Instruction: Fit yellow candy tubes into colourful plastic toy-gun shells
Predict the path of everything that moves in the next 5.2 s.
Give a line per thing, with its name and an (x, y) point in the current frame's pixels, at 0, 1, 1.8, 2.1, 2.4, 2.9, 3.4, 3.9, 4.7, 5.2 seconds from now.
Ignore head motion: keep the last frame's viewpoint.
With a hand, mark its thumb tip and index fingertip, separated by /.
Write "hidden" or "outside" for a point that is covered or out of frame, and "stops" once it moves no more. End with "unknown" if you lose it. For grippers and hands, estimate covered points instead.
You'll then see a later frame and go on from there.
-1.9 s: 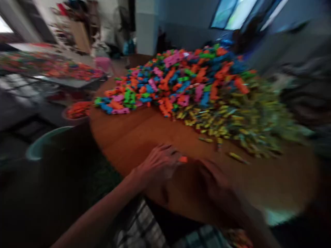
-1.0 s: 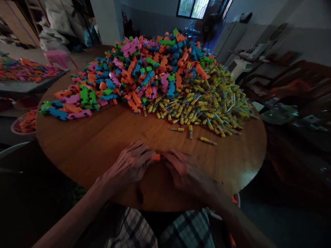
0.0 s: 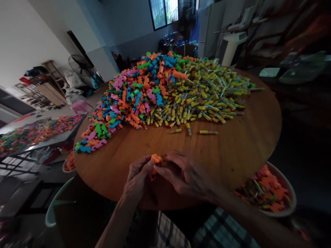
orange plastic toy shell: (155, 163) (173, 175) (172, 178) (169, 180) (160, 175) (156, 173) (159, 172) (158, 176) (153, 182) (156, 174)
left hand: (155, 162)/(158, 159) (168, 175)/(170, 170) (170, 184)/(175, 171) (170, 182)/(174, 178) (161, 175)/(163, 175) (158, 172)/(159, 170) (160, 173)/(163, 166) (162, 175)/(163, 172) (156, 179)/(158, 179) (158, 175)/(159, 173)
right hand: (159, 169)/(164, 170) (181, 178)/(182, 185) (183, 187)/(173, 177) (185, 180)/(179, 175) (182, 162)/(178, 159) (176, 159)/(173, 157) (177, 161)/(172, 157) (177, 161)/(172, 157) (178, 162)/(173, 157) (177, 165)/(171, 162)

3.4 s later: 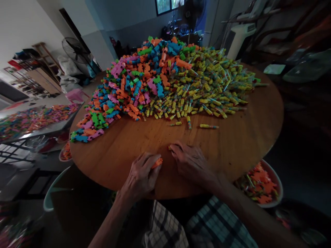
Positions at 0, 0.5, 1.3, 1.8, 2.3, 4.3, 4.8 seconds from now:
orange plastic toy shell: (157, 163) (155, 167) (149, 173) (153, 166) (150, 165) (154, 161) (153, 161)
yellow candy tube: (171, 148) (171, 148) (171, 148) (170, 152) (161, 161) hidden hidden
left hand: (157, 164)/(161, 158) (159, 167)/(160, 163) (153, 170)/(155, 170) (156, 166)/(156, 164) (149, 167)/(154, 161) (151, 162)/(158, 158) (151, 162)/(159, 157)
right hand: (175, 153)/(170, 149) (174, 153)/(170, 149) (176, 154)/(170, 149) (175, 157)/(169, 154) (169, 168)/(162, 164) unknown

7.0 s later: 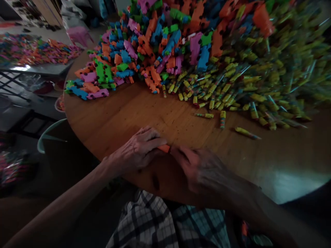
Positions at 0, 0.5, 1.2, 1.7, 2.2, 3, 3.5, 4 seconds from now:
orange plastic toy shell: (164, 148) (163, 146) (156, 145) (156, 143) (161, 144) (158, 142) (165, 149) (163, 151)
yellow candy tube: hidden (183, 146) (186, 150) (189, 154) (187, 152) (183, 149) (192, 144) hidden
left hand: (161, 149)/(167, 144) (162, 148)/(165, 142) (152, 153)/(150, 144) (150, 151)/(150, 144) (157, 148)/(157, 144) (161, 150)/(160, 137) (162, 142)/(163, 145) (154, 153)/(156, 148)
right hand: (185, 168)/(170, 149) (186, 152)/(179, 145) (182, 88)/(175, 127) (163, 76)/(149, 93) (184, 129)/(174, 125) (189, 152)/(187, 148) (195, 150)/(191, 147) (143, 106)/(133, 98)

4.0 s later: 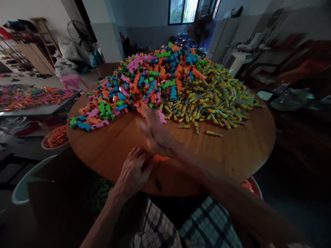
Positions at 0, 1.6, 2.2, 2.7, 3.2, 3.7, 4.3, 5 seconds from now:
orange plastic toy shell: (160, 158) (162, 149) (163, 149) (159, 149) stops
left hand: (154, 161)/(154, 158) (161, 152)/(164, 151) (161, 152)/(164, 150) (160, 152)/(162, 148) (163, 151)/(163, 148) stops
right hand: (142, 126)/(134, 122) (179, 156)/(171, 154) (179, 156)/(170, 152) (187, 142)/(181, 137) (218, 136)/(214, 139) (224, 125)/(220, 124) (230, 129)/(224, 129) (220, 132)/(216, 134)

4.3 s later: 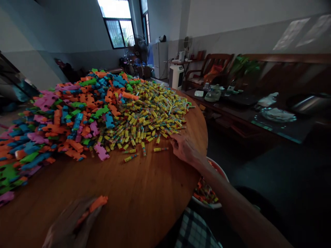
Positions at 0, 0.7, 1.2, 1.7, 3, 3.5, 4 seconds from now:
yellow candy tube: hidden hidden hidden (165, 145) (144, 161) (146, 164) (146, 164)
right hand: (174, 141)/(170, 141) (168, 146)/(167, 147) (171, 149)/(162, 145) (167, 147)/(160, 145) (150, 167)/(146, 162) unknown

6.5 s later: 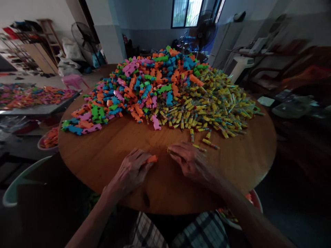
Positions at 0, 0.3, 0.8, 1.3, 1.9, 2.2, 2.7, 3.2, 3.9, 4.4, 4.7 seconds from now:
yellow candy tube: (171, 152) (165, 160) (164, 159) (164, 159) (164, 160) (161, 159) (160, 158) hidden hidden (160, 160) (160, 159)
yellow candy tube: (190, 145) (198, 151) stops
right hand: (174, 154)/(167, 151) (171, 163)/(164, 162) (172, 168)/(166, 166) (173, 169)/(166, 160) (173, 169)/(164, 163) (173, 171)/(163, 163) (173, 169)/(162, 162) (169, 167)/(159, 158) (165, 165)/(162, 162) (174, 169)/(162, 162) (173, 168)/(165, 165)

